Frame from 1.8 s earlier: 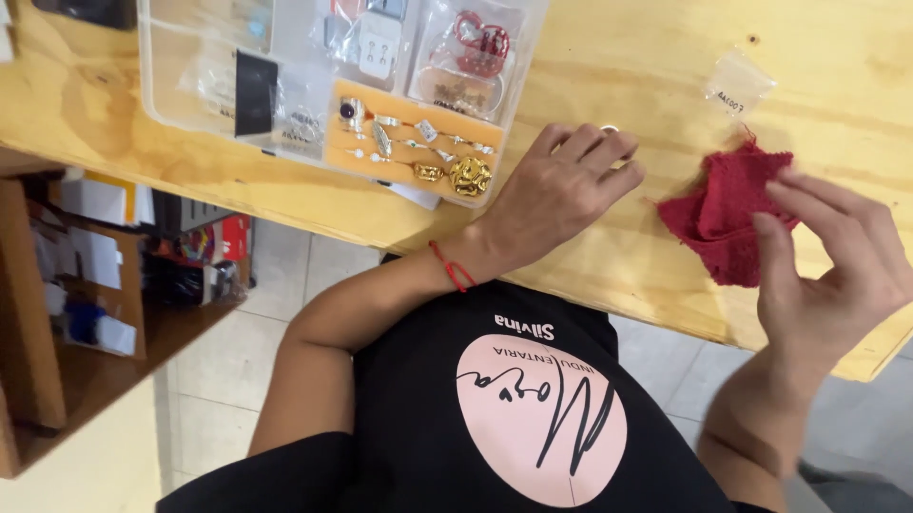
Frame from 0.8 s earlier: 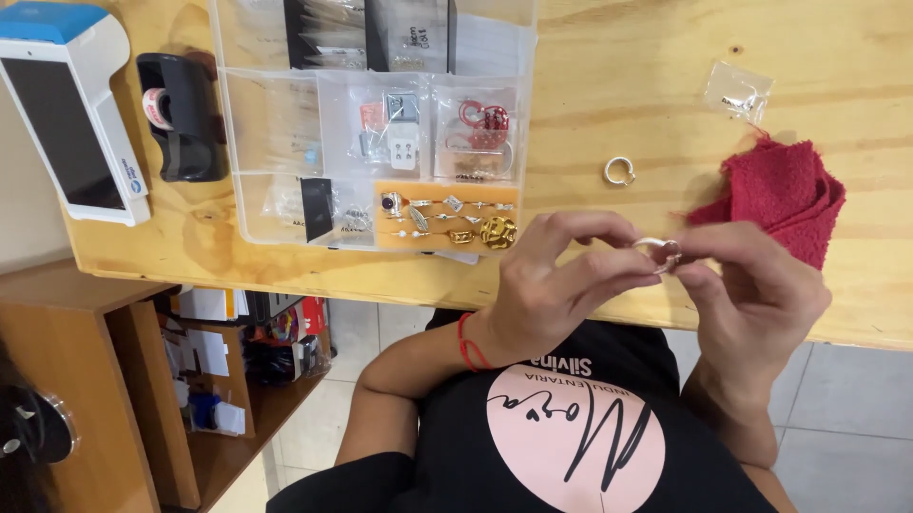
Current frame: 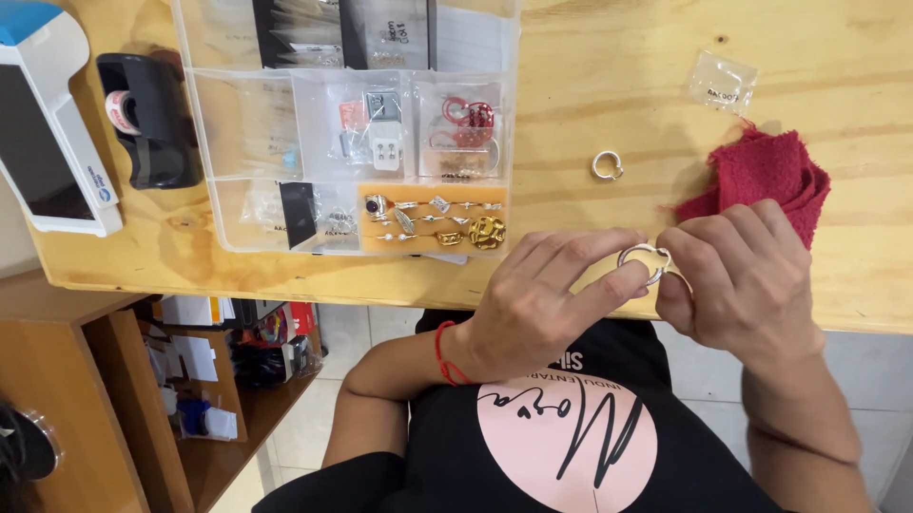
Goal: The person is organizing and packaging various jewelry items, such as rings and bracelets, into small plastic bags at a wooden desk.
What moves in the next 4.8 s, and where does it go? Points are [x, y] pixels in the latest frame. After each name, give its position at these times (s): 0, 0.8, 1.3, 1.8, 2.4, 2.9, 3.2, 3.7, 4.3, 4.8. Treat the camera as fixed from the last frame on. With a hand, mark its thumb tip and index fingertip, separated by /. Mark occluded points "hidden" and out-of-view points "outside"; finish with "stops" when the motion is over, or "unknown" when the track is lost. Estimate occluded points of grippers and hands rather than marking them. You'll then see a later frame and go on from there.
silver hoop earring: [643, 264] [660, 278] [636, 279] [630, 282] [637, 278] [621, 277] [618, 280] [624, 283] [616, 287] [621, 293]
left hand: [629, 272]/[640, 269] [644, 287]/[641, 272] [626, 288]/[630, 276] [619, 287]/[630, 275] [630, 286]/[639, 268] [613, 269]/[616, 273] [609, 273]/[615, 272] [620, 276]/[617, 275] [624, 284]/[617, 275] [629, 292]/[627, 278]
right hand: [662, 273]/[670, 239] [704, 248]/[689, 261] [643, 284]/[649, 282] [658, 278]/[663, 279] [682, 283]/[692, 260] [658, 268]/[666, 266] [658, 270]/[661, 270] [666, 270]/[672, 256] [658, 263]/[665, 274] [671, 294]/[686, 237]

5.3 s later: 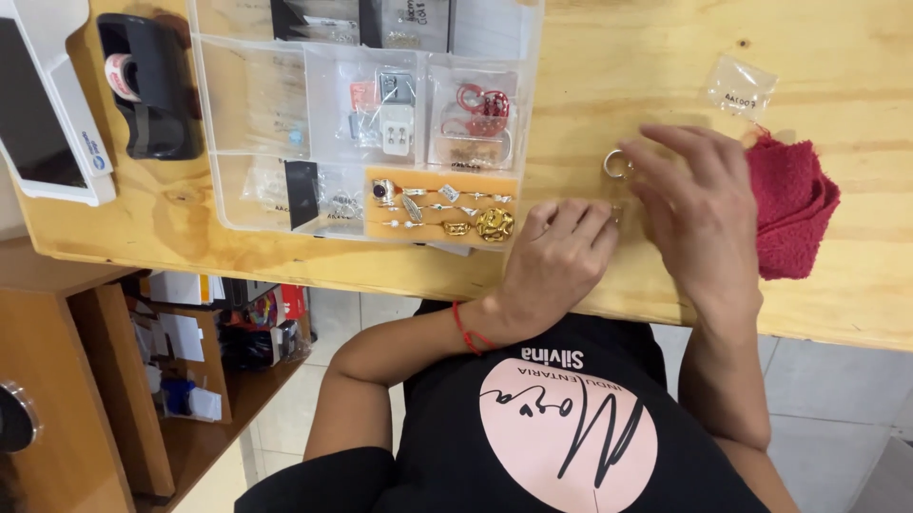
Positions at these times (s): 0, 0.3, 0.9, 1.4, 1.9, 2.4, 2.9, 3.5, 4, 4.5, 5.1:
silver hoop earring: [615, 215] [611, 205] [611, 205] [611, 205] [611, 205] [611, 205] [611, 205] [611, 205] [611, 205] [653, 225] [691, 272]
silver hoop earring: [618, 164] [652, 173] [710, 245] [698, 259] [694, 267] [726, 254] [716, 262] [710, 273] [737, 189] [661, 170] [661, 170]
left hand: [602, 214]/[604, 225] [627, 220]/[634, 199] [679, 266]/[676, 247] [681, 283]/[679, 269] [680, 295]/[662, 286] [683, 287]/[678, 238] [674, 259]/[664, 252] [674, 281]/[671, 268] [655, 242]/[652, 227] [641, 231]/[655, 201] [674, 282]/[688, 257]
right hand: [639, 172]/[627, 143] [638, 175]/[649, 168] [721, 240]/[730, 238] [702, 258]/[710, 248] [696, 266]/[706, 253] [737, 251]/[747, 244] [732, 262]/[747, 254] [720, 269]/[739, 260] [724, 169]/[751, 190] [687, 172]/[693, 157] [680, 272]/[697, 264]

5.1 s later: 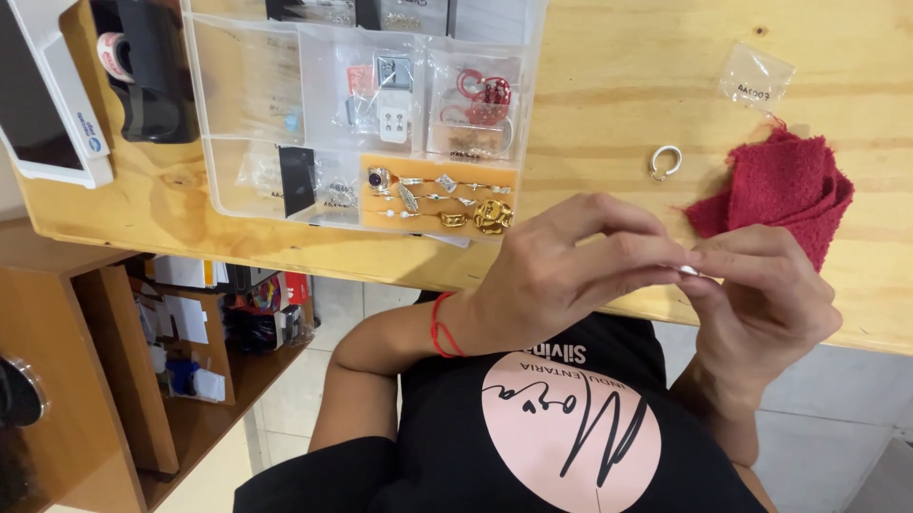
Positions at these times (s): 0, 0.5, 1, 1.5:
silver hoop earring: [688, 269] [655, 307] [658, 310] [684, 292]
left hand: [670, 279]/[686, 253] [647, 330]/[642, 306] [646, 340]/[634, 311] [654, 284]/[659, 270]
right hand: [679, 269]/[698, 260] [667, 302]/[667, 297] [673, 304]/[667, 295] [696, 295]/[704, 281]

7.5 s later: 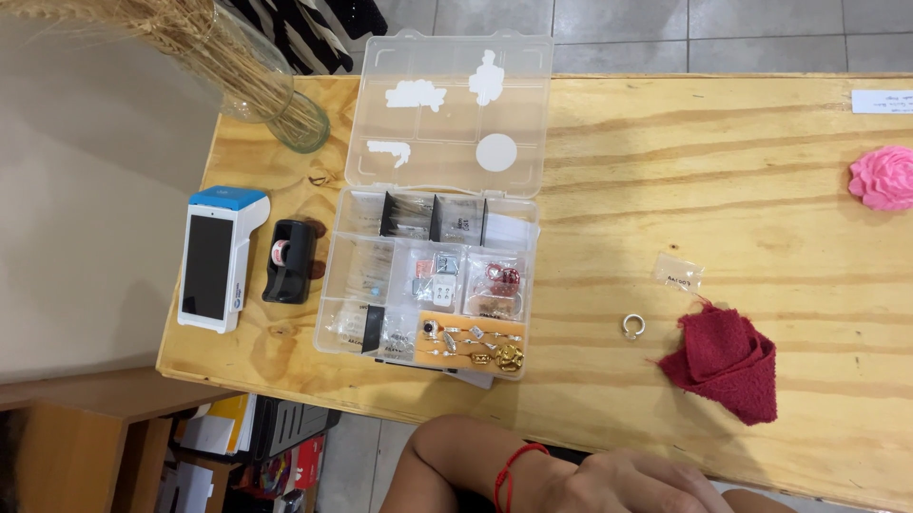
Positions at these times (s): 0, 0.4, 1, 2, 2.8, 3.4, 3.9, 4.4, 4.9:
silver hoop earring: hidden hidden [684, 358] [630, 324] [606, 331] [606, 331] [606, 331] [641, 320] [606, 303]
silver hoop earring: [632, 326] [632, 326] [632, 326] [632, 326] [632, 326] [632, 326] [632, 326] [640, 317] [605, 301]
small clear labeled plastic bag: [678, 272] [678, 272] [678, 272] [678, 272] [637, 326] [629, 359] [581, 336] [574, 337] [579, 349]
left hand: outside [673, 499]/[717, 499] [636, 345]/[645, 340] [611, 356]/[611, 322] [613, 328]/[574, 314] [595, 338]/[591, 318] [551, 301]/[569, 298] [563, 302]/[566, 306] [582, 323]/[578, 318]

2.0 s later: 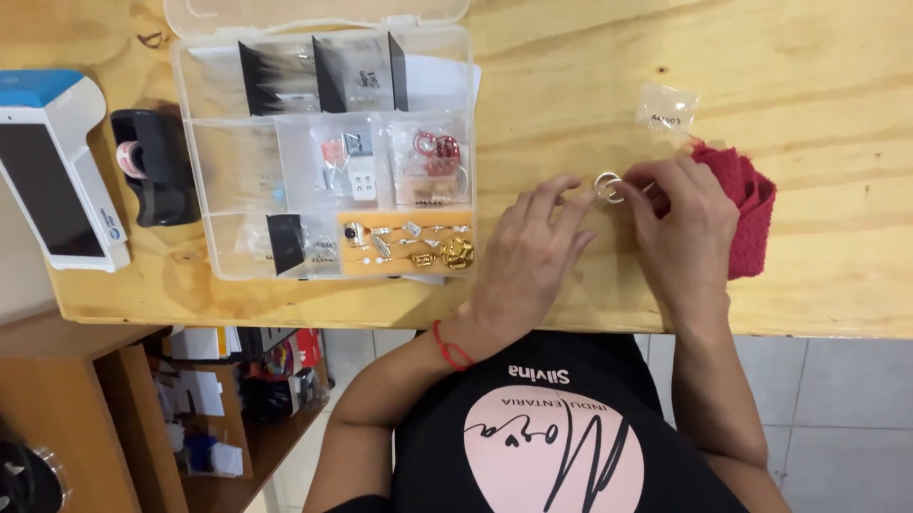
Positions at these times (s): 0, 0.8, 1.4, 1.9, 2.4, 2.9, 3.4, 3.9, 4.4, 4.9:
silver hoop earring: [613, 191] [586, 213] [586, 213] [586, 213] [632, 195] [587, 179] [620, 202] [739, 183] [780, 152] [820, 222]
silver hoop earring: [606, 184] [606, 184] [606, 184] [606, 184] [631, 191] [587, 175] [613, 193] [731, 167] [773, 122] [809, 185]
small clear labeled plastic bag: [666, 108] [626, 206] [614, 247] [555, 226] [547, 225] [554, 246] [572, 247] [672, 267] [732, 245] [724, 182]
left hand: [592, 236]/[592, 196] [598, 229]/[543, 213] [574, 235]/[568, 208] [514, 188]/[537, 183] [530, 185]/[534, 191] [556, 218]/[550, 214] [574, 242]/[578, 242] [719, 287]/[694, 297] [792, 289]/[760, 297] [813, 294]/[758, 326]
right hand: [621, 184]/[629, 185] [646, 213]/[637, 199] [610, 254]/[634, 242] [630, 200]/[619, 168] [612, 191]/[626, 185] [595, 159]/[596, 171] [625, 196]/[622, 176] [741, 191]/[768, 175] [798, 169]/[798, 112] [827, 128]/outside

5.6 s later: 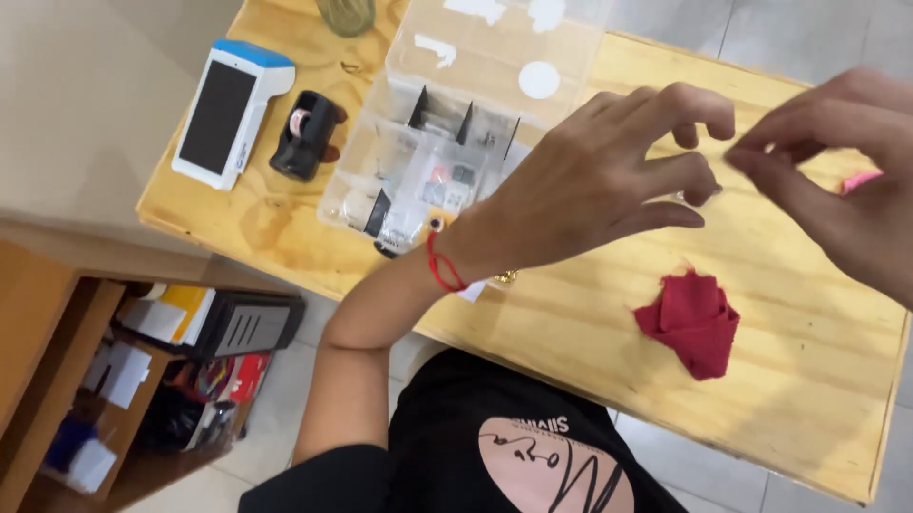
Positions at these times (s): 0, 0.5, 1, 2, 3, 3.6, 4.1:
silver hoop earring: [693, 195] [647, 164] [626, 194] [470, 256] hidden hidden hidden
silver hoop earring: [689, 194] [641, 163] [617, 192] [467, 254] hidden hidden hidden
small clear labeled plastic bag: [702, 178] [658, 148] [628, 178] [472, 260] [409, 194] hidden hidden
left hand: [711, 189]/[695, 170] [664, 128]/[641, 131] [639, 161]/[636, 154] [453, 249]/[426, 225] [398, 205]/[392, 173] [383, 172]/[398, 173] [433, 211]/[408, 195]
right hand: [736, 136]/[741, 132] [707, 123]/[706, 122] [730, 92]/[627, 133] [506, 274]/[540, 236] [415, 213]/[423, 197] [524, 237]/[559, 220] unknown

